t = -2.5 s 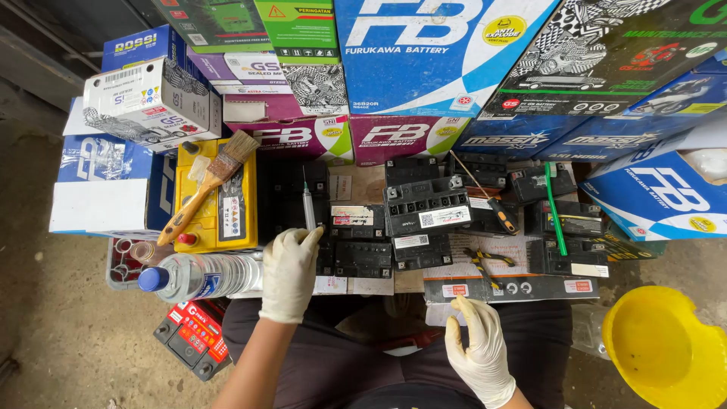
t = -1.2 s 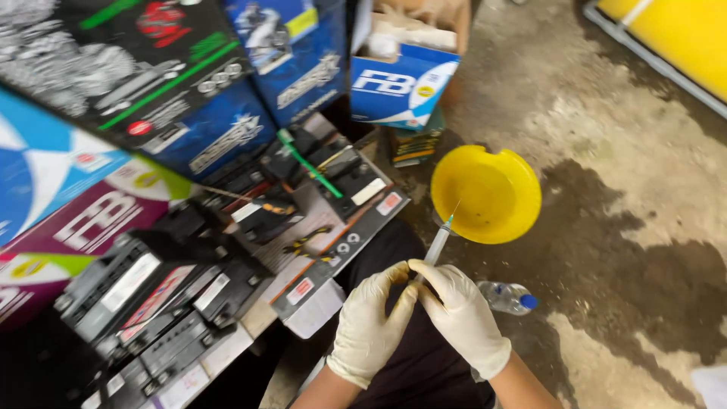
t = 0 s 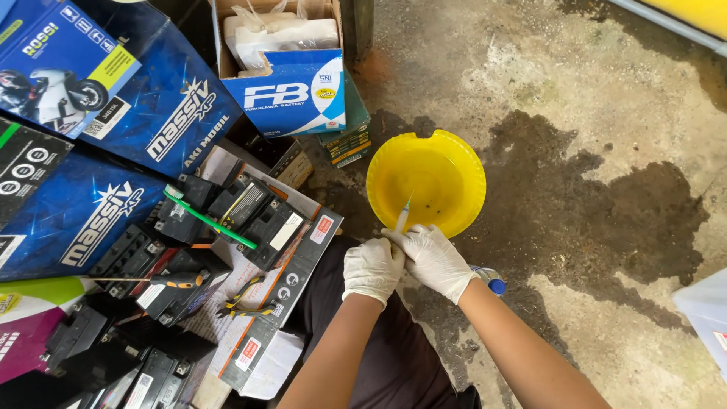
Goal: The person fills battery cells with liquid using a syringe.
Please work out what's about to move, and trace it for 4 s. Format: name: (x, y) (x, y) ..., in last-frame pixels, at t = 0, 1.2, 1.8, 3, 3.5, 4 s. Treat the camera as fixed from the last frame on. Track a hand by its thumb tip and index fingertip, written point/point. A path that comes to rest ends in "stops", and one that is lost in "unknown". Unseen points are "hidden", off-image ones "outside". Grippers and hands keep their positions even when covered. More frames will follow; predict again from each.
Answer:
clear plastic syringe with green needle hub: (401, 223) (406, 207) stops
left hand: (392, 246)/(385, 259) (400, 226)/(391, 238) (405, 225)/(394, 240) (407, 219)/(403, 228) (400, 226)/(395, 238) (395, 220)/(389, 233)
right hand: (404, 251)/(385, 234) (409, 229)/(395, 217) (410, 236)/(398, 217) (401, 238)/(396, 223) (408, 234)/(392, 217) (404, 223)/(392, 215)

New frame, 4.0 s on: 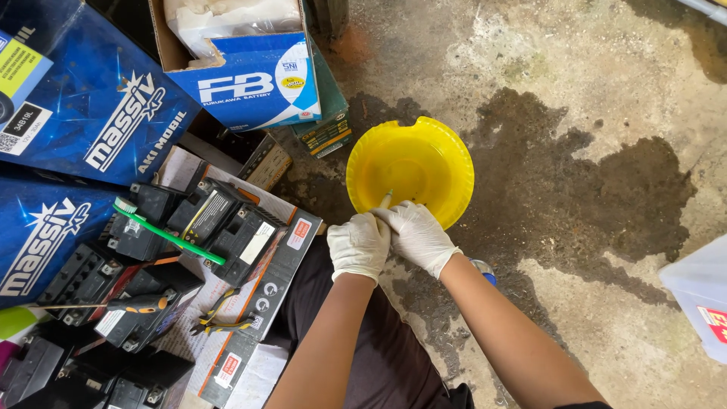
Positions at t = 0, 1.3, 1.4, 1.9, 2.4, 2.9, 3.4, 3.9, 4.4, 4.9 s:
left hand: (377, 220)/(371, 233) (377, 221)/(371, 235) (377, 222)/(371, 235) (377, 224)/(370, 239) (376, 225)/(370, 241) (376, 226)/(371, 243) (374, 228)/(370, 245) stops

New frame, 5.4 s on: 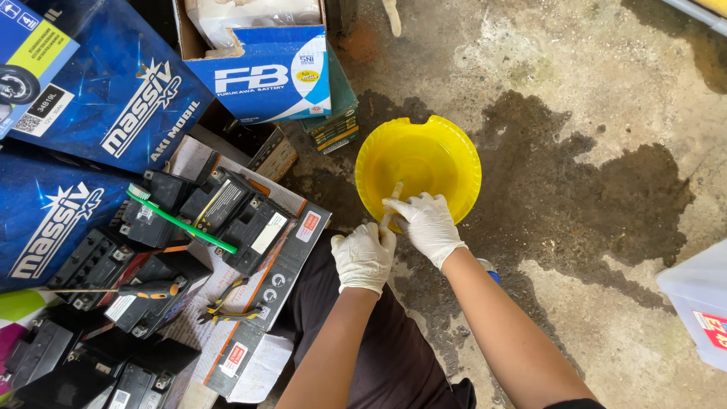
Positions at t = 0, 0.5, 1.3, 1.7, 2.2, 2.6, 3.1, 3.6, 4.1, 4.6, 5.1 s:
left hand: (383, 227)/(377, 245) (382, 230)/(377, 248) (379, 235)/(375, 251) (380, 236)/(376, 251) (380, 237)/(376, 252) (380, 238)/(375, 253) (380, 238)/(375, 253) (381, 237)/(376, 253) (382, 237)/(376, 253) (382, 237)/(376, 253) (404, 260)/(390, 267)
right hand: (394, 217)/(389, 206) (395, 217)/(391, 207) (394, 219)/(392, 208) (396, 218)/(391, 207) (396, 218)/(393, 208) (397, 217)/(394, 207) (397, 216)/(393, 207) (397, 217)/(394, 207) (397, 216)/(395, 207) (397, 217)/(396, 207) (407, 226)/(394, 213)

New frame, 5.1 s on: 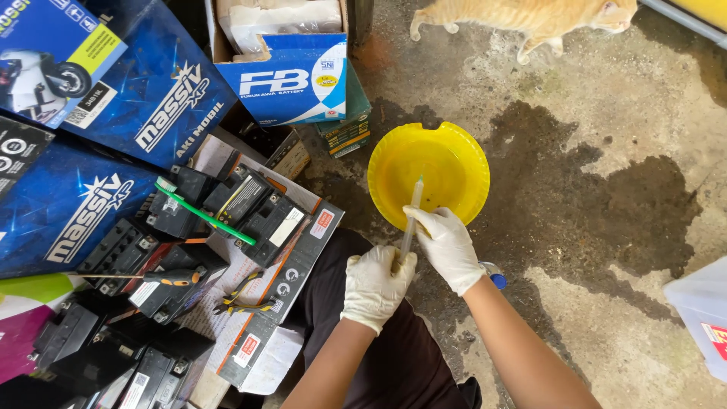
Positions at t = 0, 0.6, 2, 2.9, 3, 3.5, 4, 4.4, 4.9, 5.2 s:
clear plastic syringe with green needle hub: (413, 208) (352, 284) outside outside outside outside outside outside outside outside
left hand: (415, 256)/(400, 264) (341, 283)/(354, 251) outside outside outside outside outside outside outside outside
right hand: (417, 226)/(405, 213) (360, 315)/(346, 315) outside outside outside unknown

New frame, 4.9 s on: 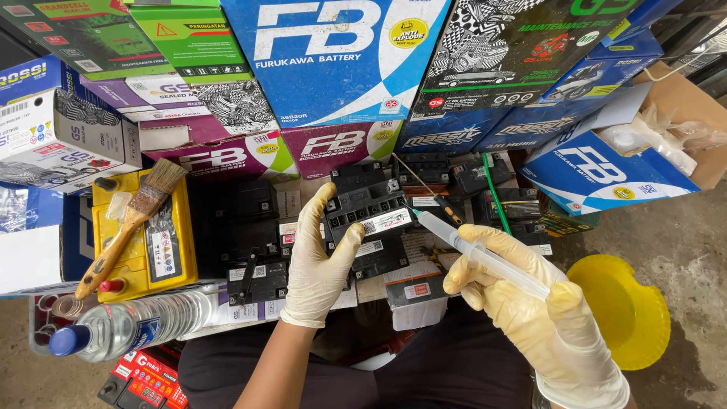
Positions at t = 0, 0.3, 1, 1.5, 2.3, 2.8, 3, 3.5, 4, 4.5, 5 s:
right hand: (570, 287)/(459, 233) (564, 283)/(460, 233) (549, 279)/(457, 233) (543, 278)/(458, 234) (535, 275)/(457, 235) (528, 271)/(461, 235) (527, 270)/(461, 235) (523, 265)/(462, 233) (519, 263)/(462, 234) (497, 277)/(452, 243) (504, 272)/(457, 241)

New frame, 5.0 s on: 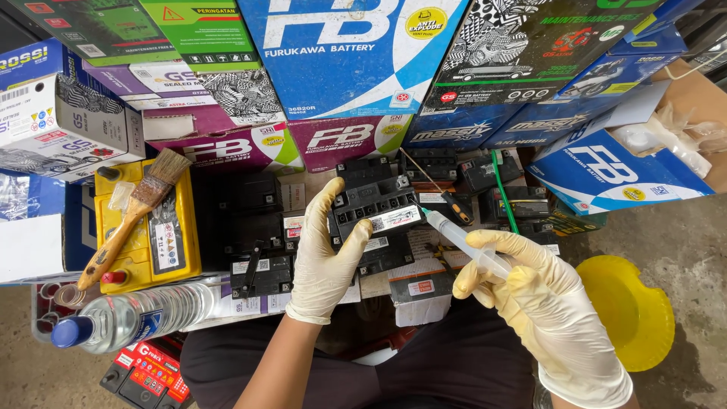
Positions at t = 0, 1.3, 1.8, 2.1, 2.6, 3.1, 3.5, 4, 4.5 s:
clear plastic syringe with green needle hub: (452, 233) (454, 230) (453, 230) (453, 231) (454, 231) (454, 231) (455, 232) (457, 232) (496, 256)
right hand: (523, 275)/(471, 240) (517, 260)/(475, 237) (513, 262)/(474, 237) (509, 263)/(473, 238) (507, 262)/(474, 238) (506, 260)/(474, 240) (500, 252)/(475, 240) (504, 255)/(475, 235) (527, 315)/(508, 277)

